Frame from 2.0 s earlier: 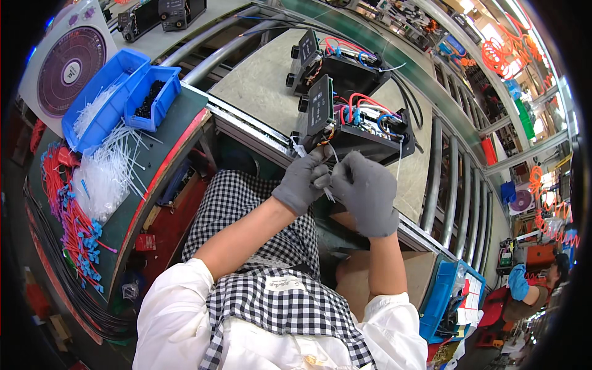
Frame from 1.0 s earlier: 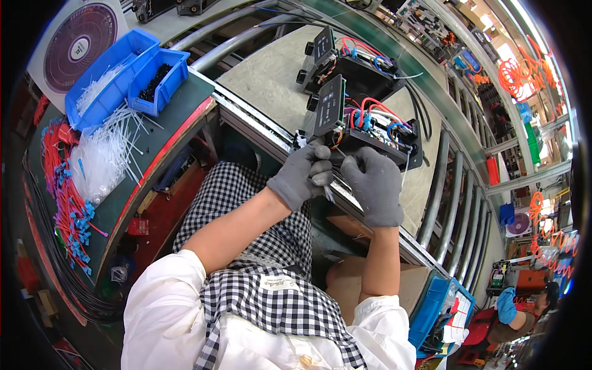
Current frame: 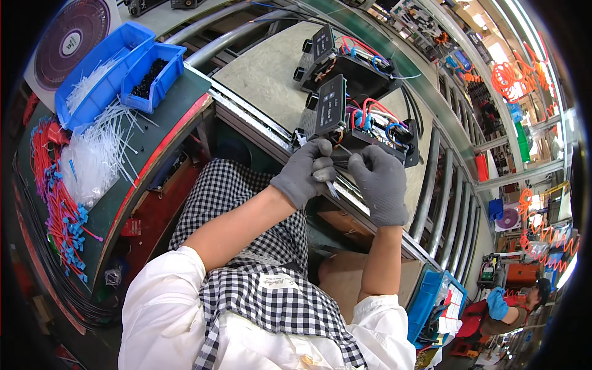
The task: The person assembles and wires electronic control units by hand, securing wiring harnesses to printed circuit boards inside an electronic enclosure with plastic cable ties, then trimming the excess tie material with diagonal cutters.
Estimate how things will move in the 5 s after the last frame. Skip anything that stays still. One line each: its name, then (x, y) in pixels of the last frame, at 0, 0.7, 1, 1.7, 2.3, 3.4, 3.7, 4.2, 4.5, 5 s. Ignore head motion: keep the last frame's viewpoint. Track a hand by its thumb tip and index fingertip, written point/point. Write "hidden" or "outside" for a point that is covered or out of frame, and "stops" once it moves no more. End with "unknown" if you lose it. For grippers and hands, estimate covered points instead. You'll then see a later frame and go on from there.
bunch of white cable ties: (304, 142) (298, 140) (295, 142) (290, 141) (307, 143) (365, 102) (364, 96) (361, 98) (365, 97) (364, 92)
white cable tie: (345, 150) (330, 154) (334, 154) (329, 152) (328, 159) (336, 162) stops
left hand: (326, 142)/(323, 146) (324, 152)/(328, 146) (326, 148)/(327, 142) (323, 149)/(325, 143) (330, 151)/(315, 133) (355, 113)/(365, 95) (353, 109)/(361, 106) (351, 105)/(350, 101) (353, 111)/(346, 105) (355, 108)/(353, 110)
right hand: (358, 157)/(363, 164) (340, 162)/(338, 157) (339, 163)/(338, 159) (334, 159)/(334, 158) (332, 164)/(335, 160) (408, 125)/(407, 118) (383, 105)/(386, 102) (399, 92)/(389, 96) (391, 92)/(390, 93) (361, 107)/(366, 100)

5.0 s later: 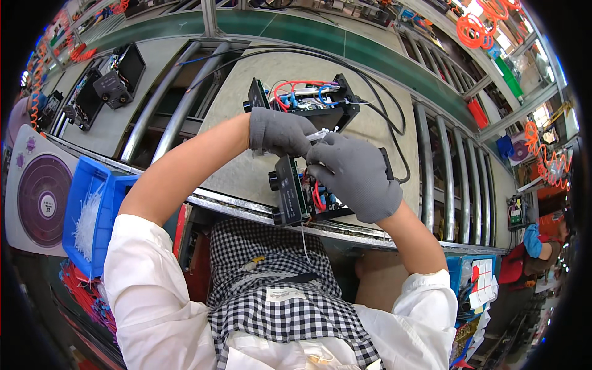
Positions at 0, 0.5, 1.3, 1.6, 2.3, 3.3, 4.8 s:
bunch of white cable ties: (317, 136) (304, 129) (313, 148) (314, 150) (341, 143) (343, 141) (340, 133)
white cable tie: (327, 141) (323, 144) (323, 155) (324, 142) hidden hidden hidden
white cable tie: hidden hidden hidden hidden (368, 126) (357, 167) (349, 159)
left hand: (313, 160)/(314, 159) (317, 146)/(319, 139) (317, 156)/(316, 147) (320, 162)/(309, 160) (346, 163)/(333, 155) (350, 158)/(340, 158) (352, 152)/(350, 156)
right hand: (316, 166)/(319, 156) (324, 155)/(325, 135) (336, 146)/(336, 141) (330, 127)/(327, 124) (394, 116)/(389, 120) (362, 173)/(365, 168) (365, 177)/(355, 170)

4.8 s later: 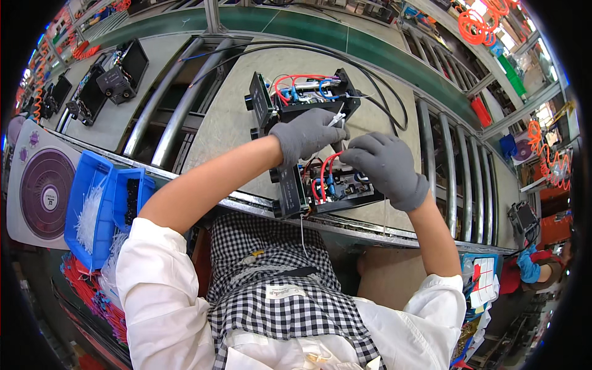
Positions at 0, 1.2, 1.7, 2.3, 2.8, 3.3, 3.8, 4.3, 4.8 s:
bunch of white cable ties: (336, 121) (342, 145) (353, 155) (280, 53) (282, 74) (281, 69) (280, 60) (272, 60) (275, 70)
white cable tie: (343, 145) (350, 139) (360, 139) (357, 126) stops
white cable tie: hidden hidden hidden hidden (298, 54) (286, 69) (284, 70) (282, 72) (282, 76)
left hand: (347, 139)/(345, 143) (348, 150)/(345, 143) (348, 157)/(342, 146) (292, 69)/(291, 62) (278, 94)/(278, 81) (279, 87)/(276, 78) (285, 79)/(277, 81) (285, 70)/(282, 69) (282, 73)/(282, 68)
right hand: (358, 164)/(348, 156) (364, 139)/(364, 133) (374, 123)/(372, 119) (296, 38)/(298, 40) (311, 36)/(317, 45) (291, 53)/(297, 61) (282, 81)/(282, 75) (286, 71)/(289, 59) (290, 67)/(292, 64)

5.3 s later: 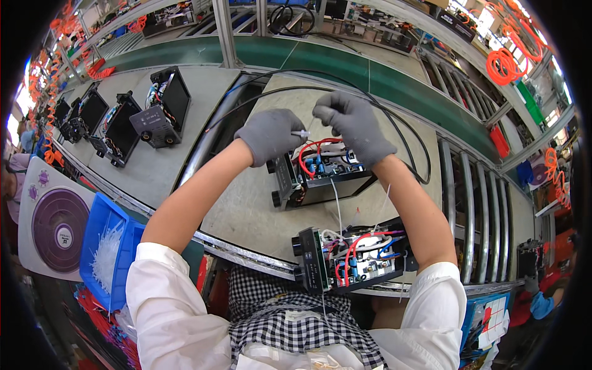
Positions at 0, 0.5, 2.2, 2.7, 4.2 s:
bunch of white cable ties: (301, 134) (325, 107) (321, 119) (324, 120) (271, 169)
white cable tie: (311, 122) hidden hidden hidden (323, 93)
white cable tie: hidden (332, 97) (327, 126) (325, 110) (349, 98)
black electronic unit with red and blue wires: (322, 171) (322, 171) (322, 171) (322, 171) (324, 159)
left hand: (308, 138)/(299, 135) (334, 118)/(326, 109) (334, 128)/(330, 129) (332, 129)/(331, 129) (283, 175)/(270, 143)
right hand: (323, 110)/(323, 109) (343, 95)/(345, 95) (339, 128)/(337, 118) (338, 129)/(336, 121) (330, 132)/(331, 126)

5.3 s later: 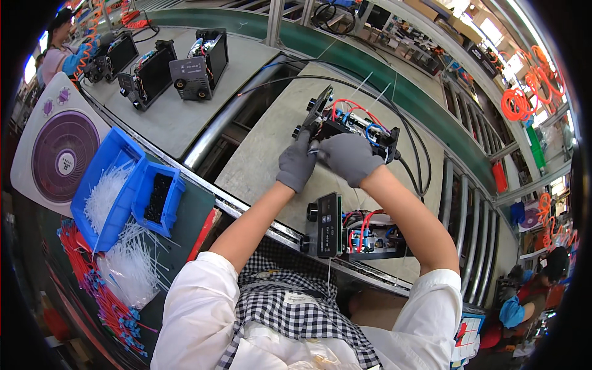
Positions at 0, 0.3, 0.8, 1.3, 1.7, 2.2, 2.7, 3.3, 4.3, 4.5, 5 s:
bunch of white cable ties: (312, 149) (312, 146) (305, 142) (301, 143) (303, 143) (303, 142) (303, 135) (305, 133) (295, 140) (293, 135) (297, 137)
white cable tie: hidden (333, 152) (340, 149) (325, 143) (323, 138) (328, 142) (330, 143) (333, 143) (323, 137) stops
left hand: (314, 147)/(311, 133) (319, 140)/(315, 131) (322, 137)/(323, 137) (318, 134)/(320, 143) (321, 135)/(324, 142) (317, 134)/(325, 140) (316, 128)/(322, 132) (323, 129)/(327, 130) (317, 139)/(320, 134) stops
right hand: (326, 156)/(333, 156) (355, 154)/(355, 151) (363, 157)/(365, 155) (347, 159)/(347, 158) (340, 148)/(342, 149) (342, 148)/(349, 155) (340, 149)/(350, 154) (339, 147)/(346, 148) (329, 143)/(331, 139) (327, 144)/(332, 143) (326, 144)/(334, 146)

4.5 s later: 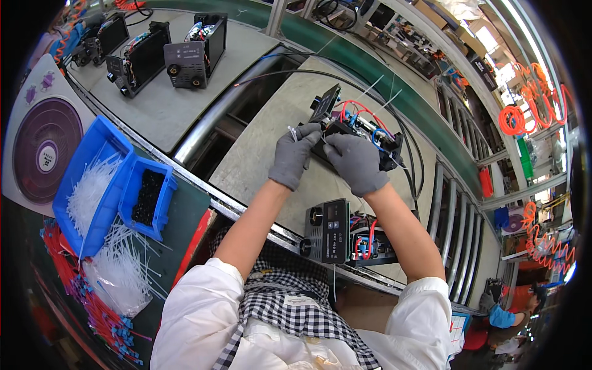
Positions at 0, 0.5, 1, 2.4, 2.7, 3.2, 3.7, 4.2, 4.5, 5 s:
bunch of white cable ties: (293, 133) (298, 136) (289, 135) (280, 130) (277, 129) (277, 129) (281, 132) (293, 131) (294, 128) (259, 120)
white cable tie: (324, 141) (327, 138) (324, 141) (330, 135) (328, 134) (327, 135) hidden hidden hidden (328, 158)
left hand: (319, 134)/(321, 128) (321, 137)/(321, 131) (316, 135)/(316, 129) (305, 130)/(304, 123) (303, 129)/(302, 122) (303, 130)/(302, 123) (310, 134)/(310, 127) (313, 132)/(305, 123) (309, 132)/(302, 121) (273, 131)/(266, 114)
right hand: (330, 146)/(334, 144) (329, 146)/(336, 148) (327, 145)/(335, 149) (318, 145)/(321, 147) (315, 144)/(321, 146) (315, 145)/(322, 147) (318, 144)/(322, 148) (319, 148)/(320, 144) (316, 143)/(316, 143) (318, 191)/(313, 181)

